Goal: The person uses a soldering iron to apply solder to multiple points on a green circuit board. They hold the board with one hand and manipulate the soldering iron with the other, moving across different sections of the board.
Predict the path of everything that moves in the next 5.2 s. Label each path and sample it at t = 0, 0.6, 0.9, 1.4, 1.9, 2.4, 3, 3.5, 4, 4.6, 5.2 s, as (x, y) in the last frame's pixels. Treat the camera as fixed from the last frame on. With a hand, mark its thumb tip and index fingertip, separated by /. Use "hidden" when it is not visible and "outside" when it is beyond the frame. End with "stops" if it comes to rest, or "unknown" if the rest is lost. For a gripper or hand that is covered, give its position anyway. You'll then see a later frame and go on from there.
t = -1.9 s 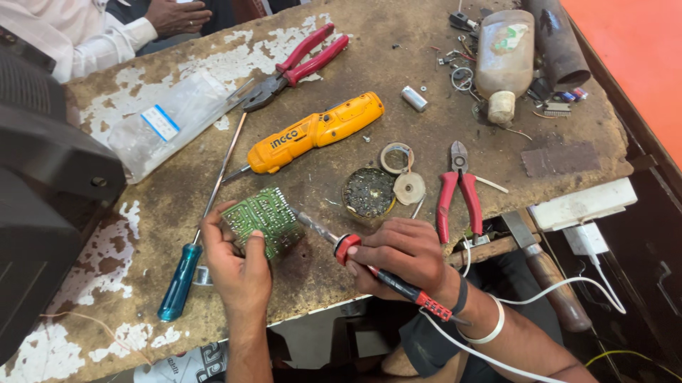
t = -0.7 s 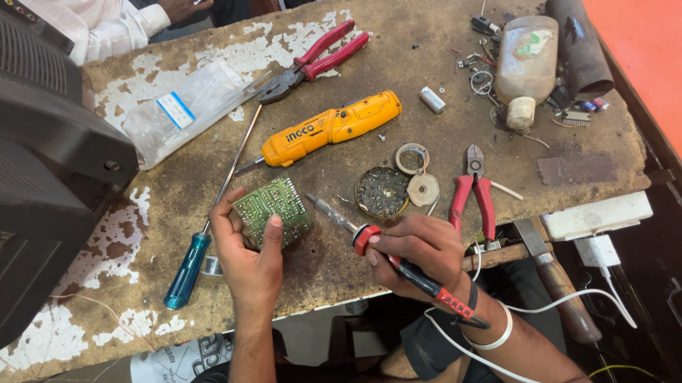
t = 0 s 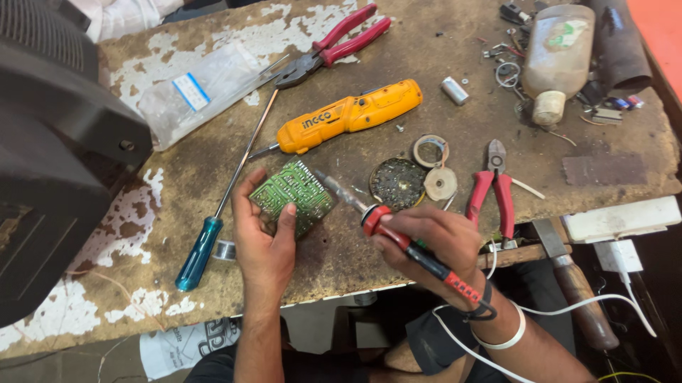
right hand: (376, 236)/(390, 218) (387, 229)/(399, 220) (379, 229)/(390, 218) (376, 234)/(387, 222) (375, 235)/(388, 225) (383, 225)/(394, 215) (379, 237)/(390, 226) (382, 226)/(390, 218) (377, 238)/(388, 228) (381, 231)/(391, 223) (380, 218)/(392, 210)

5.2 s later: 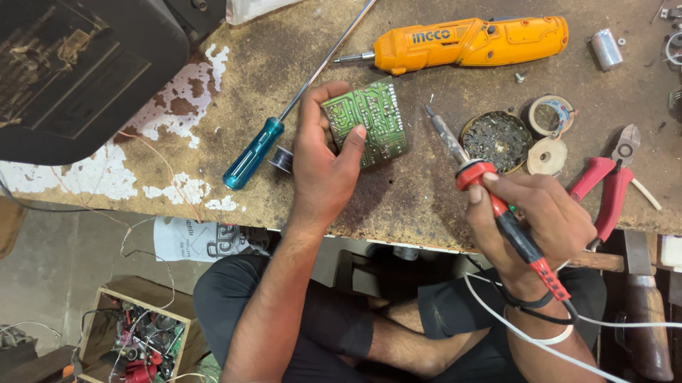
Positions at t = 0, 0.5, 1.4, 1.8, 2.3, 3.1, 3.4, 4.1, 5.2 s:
red and black soldering iron: (492, 198) (485, 211) (495, 205) (486, 211) (481, 213) (484, 210) (488, 197) (492, 209) (482, 213)
right hand: (472, 181)/(491, 177) (469, 197)/(487, 195) (482, 188)/(496, 187) (470, 196)/(487, 199) (465, 198)/(481, 197) (468, 199)/(486, 196) (472, 187)/(487, 186) (479, 194)/(495, 193) (469, 200)/(481, 200)

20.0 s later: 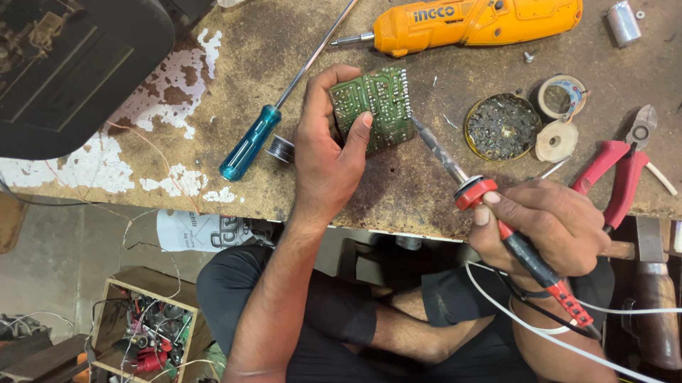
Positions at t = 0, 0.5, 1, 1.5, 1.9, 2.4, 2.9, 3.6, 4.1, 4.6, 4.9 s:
green circuit board: (372, 109) (371, 109) (373, 109) (384, 108) (399, 107) (396, 109) (384, 130) (375, 171) (373, 148) stops
red and black soldering iron: (494, 214) (491, 213) (487, 214) (505, 201) (514, 181) (512, 164) (511, 194) (502, 225) (488, 207) (480, 209) (476, 207)
left hand: (368, 115)/(354, 71) (367, 115)/(352, 71) (369, 115)/(354, 70) (388, 120)/(362, 57) (396, 132)/(371, 57) (385, 132)/(368, 70) (381, 144)/(366, 85) (374, 149)/(399, 85) (380, 122)/(382, 56) (384, 123)/(369, 81) (376, 126)/(368, 88)
right hand: (479, 198)/(495, 201) (476, 197)/(492, 199) (470, 203)/(486, 203) (490, 185)/(506, 186) (501, 176)/(522, 170) (514, 147)/(531, 140) (506, 171)/(511, 174) (483, 201)/(500, 200) (476, 189)/(489, 192) (464, 193)/(476, 194) (464, 195)/(479, 198)

